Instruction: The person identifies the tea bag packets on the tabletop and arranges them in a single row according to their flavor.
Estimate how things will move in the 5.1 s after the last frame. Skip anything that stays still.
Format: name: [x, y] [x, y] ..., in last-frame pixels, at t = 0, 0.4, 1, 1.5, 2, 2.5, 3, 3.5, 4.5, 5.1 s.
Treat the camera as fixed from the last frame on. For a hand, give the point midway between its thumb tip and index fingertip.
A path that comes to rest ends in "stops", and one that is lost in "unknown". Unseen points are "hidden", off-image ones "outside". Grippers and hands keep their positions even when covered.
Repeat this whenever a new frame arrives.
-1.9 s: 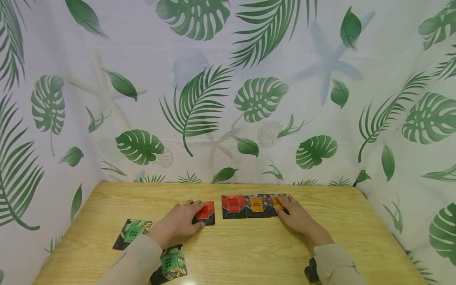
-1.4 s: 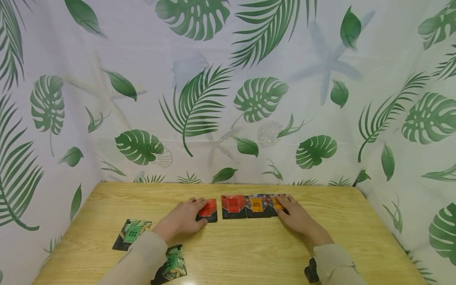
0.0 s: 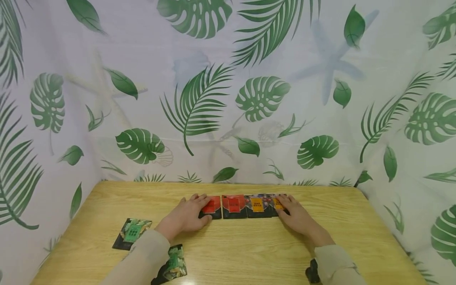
green tea bag packet: [132, 234] [132, 234] [132, 234] [132, 234] [133, 235] [134, 235] [140, 231] [147, 227] [161, 218] [167, 214]
left hand: [220, 201] [214, 203] [193, 215] [171, 220] [158, 225] [156, 227] [162, 224] [169, 219] [181, 209] unknown

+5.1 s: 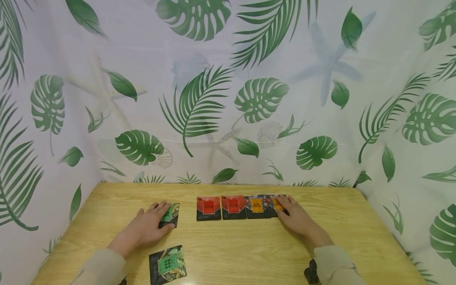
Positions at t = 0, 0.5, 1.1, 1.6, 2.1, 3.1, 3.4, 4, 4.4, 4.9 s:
green tea bag packet: [167, 215] [172, 212] hidden hidden hidden [185, 208] stops

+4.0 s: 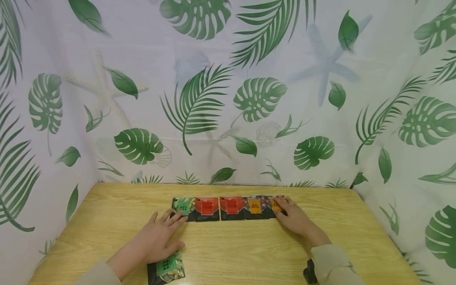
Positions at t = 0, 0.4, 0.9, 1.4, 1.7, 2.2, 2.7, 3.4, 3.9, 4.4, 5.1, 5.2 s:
green tea bag packet: [165, 267] [165, 267] [165, 261] [165, 260] [163, 256] [161, 253] [155, 250] [151, 239] [150, 238] [149, 237] [150, 233] [150, 232]
left hand: [198, 221] [192, 239] [193, 247] [192, 244] [190, 241] [187, 239] [180, 237] [172, 224] [171, 224] [172, 227] [172, 223] [173, 222]

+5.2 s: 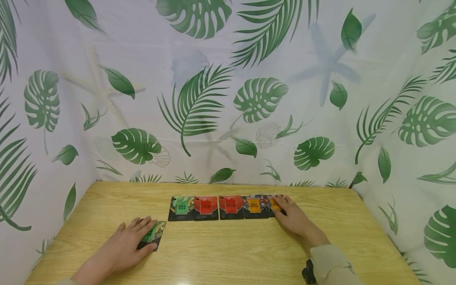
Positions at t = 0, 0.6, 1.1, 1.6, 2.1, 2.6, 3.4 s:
green tea bag packet: [148, 236] [151, 226] [153, 220] [154, 214] [156, 210] stops
left hand: [172, 225] [173, 217] [174, 210] [175, 205] [177, 202] stops

